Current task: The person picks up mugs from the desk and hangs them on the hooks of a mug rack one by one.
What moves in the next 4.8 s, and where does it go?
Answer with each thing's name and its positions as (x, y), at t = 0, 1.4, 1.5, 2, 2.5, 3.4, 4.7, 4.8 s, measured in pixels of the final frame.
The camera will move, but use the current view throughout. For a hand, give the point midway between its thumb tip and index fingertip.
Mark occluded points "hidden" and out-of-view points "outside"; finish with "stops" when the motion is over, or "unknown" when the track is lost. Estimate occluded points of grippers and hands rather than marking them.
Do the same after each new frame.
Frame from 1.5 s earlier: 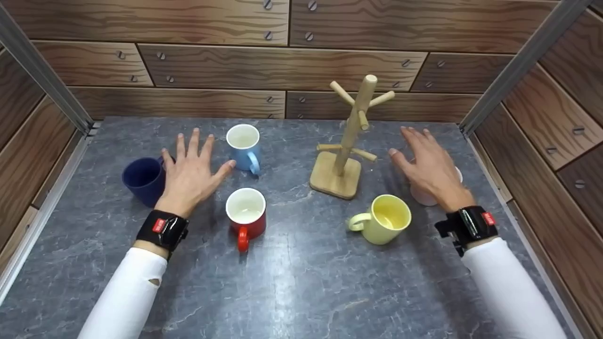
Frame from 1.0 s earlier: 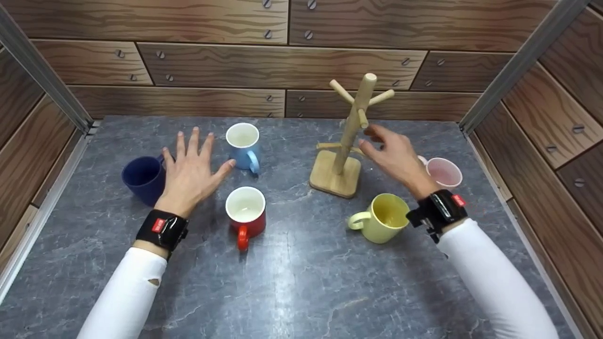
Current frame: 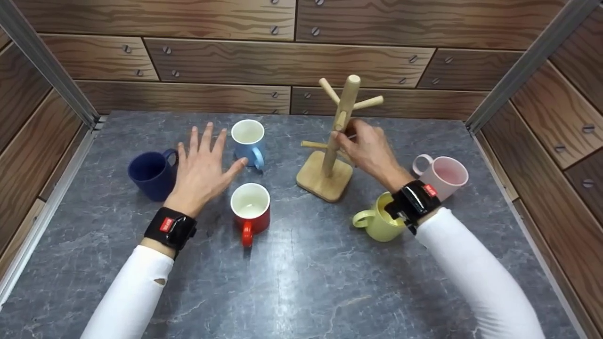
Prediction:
yellow mug: (383, 221) (385, 221) (386, 220) (386, 206) (382, 193) (368, 179) (354, 171) (347, 174)
right hand: (346, 138) (386, 214) (388, 212) (395, 193) (392, 179) (375, 164) (372, 155) (375, 153)

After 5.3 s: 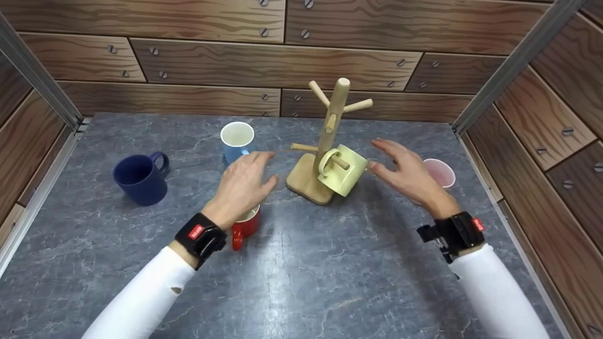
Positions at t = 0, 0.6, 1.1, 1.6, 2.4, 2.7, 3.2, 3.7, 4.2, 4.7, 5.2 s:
red mug: (247, 223) (247, 223) (247, 223) (245, 213) (258, 200) (270, 196) (279, 195) (283, 195) (283, 190) (281, 187) (277, 173)
left hand: (285, 170) (264, 184) (266, 197) (267, 203) (272, 188) (280, 182) (285, 179) (288, 178) (287, 175) (280, 168) (273, 161)
right hand: (379, 157) (379, 172) (377, 182) (376, 187) (373, 189) (348, 198) (309, 217) (297, 224) (300, 215) (306, 200) (303, 179)

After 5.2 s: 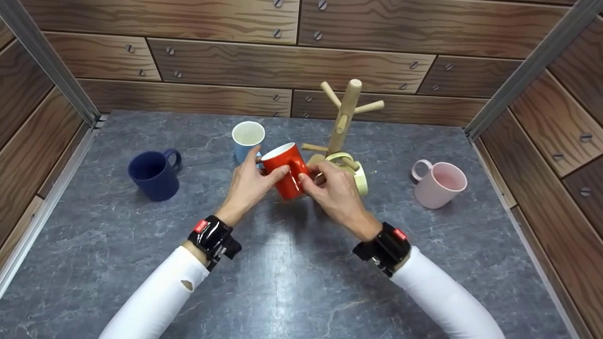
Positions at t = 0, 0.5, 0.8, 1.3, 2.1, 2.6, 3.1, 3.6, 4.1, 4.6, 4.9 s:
red mug: (287, 171) (286, 161) (288, 157) (294, 155) (310, 158) (314, 162) stops
left hand: (283, 161) (283, 157) (286, 154) (292, 154) (304, 158) (294, 156) (294, 152) (327, 138) (351, 133) stops
right hand: (313, 179) (310, 167) (312, 162) (316, 157) (330, 159) (361, 172) (385, 162) (388, 112) (361, 92) stops

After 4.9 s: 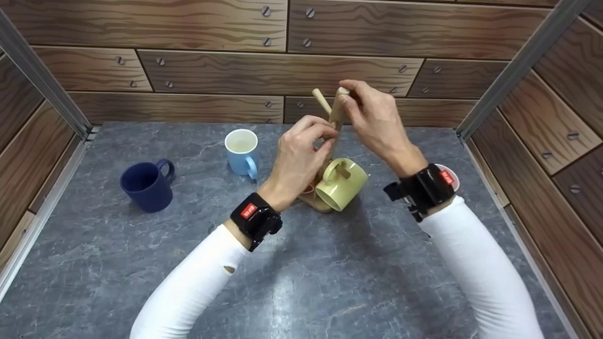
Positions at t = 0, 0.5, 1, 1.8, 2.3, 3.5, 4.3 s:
wooden mug rack: (332, 142) (328, 149) (329, 154) (329, 157) (327, 158) (325, 161) (326, 157)
left hand: (343, 143) (326, 140) (315, 134) (312, 125) (309, 122) (345, 164) (321, 154)
right hand: (349, 98) (347, 104) (347, 111) stops

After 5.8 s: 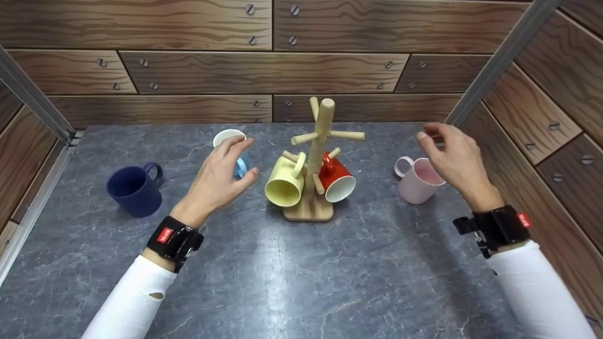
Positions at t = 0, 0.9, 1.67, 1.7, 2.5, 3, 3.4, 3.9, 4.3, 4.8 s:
pink mug: (420, 182) (416, 182) (415, 180) (415, 180) (393, 189) (365, 202) (352, 206) (342, 207) (337, 206) (329, 205)
left hand: (265, 160) (258, 170) (260, 171) (260, 171) (275, 168) (307, 179) (331, 191) (326, 192) (323, 193) (318, 188)
right hand: (426, 137) (425, 169) (433, 167) (432, 167) (411, 177) (384, 190) (367, 194) (356, 197) (351, 198) (344, 197)

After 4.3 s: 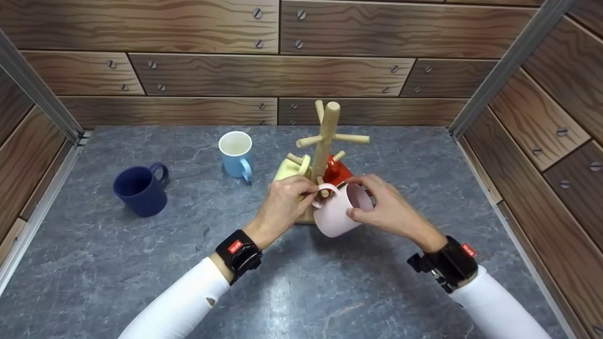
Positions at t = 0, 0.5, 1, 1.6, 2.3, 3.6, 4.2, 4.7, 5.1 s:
pink mug: (341, 209) (333, 208) (327, 207) stops
dark blue mug: (140, 191) (140, 191) (140, 191) (140, 191) (140, 191) (146, 189) (155, 187) (191, 180) (225, 190)
left hand: (327, 196) (322, 191) (322, 188) (316, 186) (236, 179) (156, 183) (164, 181) (200, 173) (234, 181)
right hand: (355, 201) (348, 200) (344, 201) (345, 202) (376, 189) (383, 194) (385, 192) (385, 192) (379, 191)

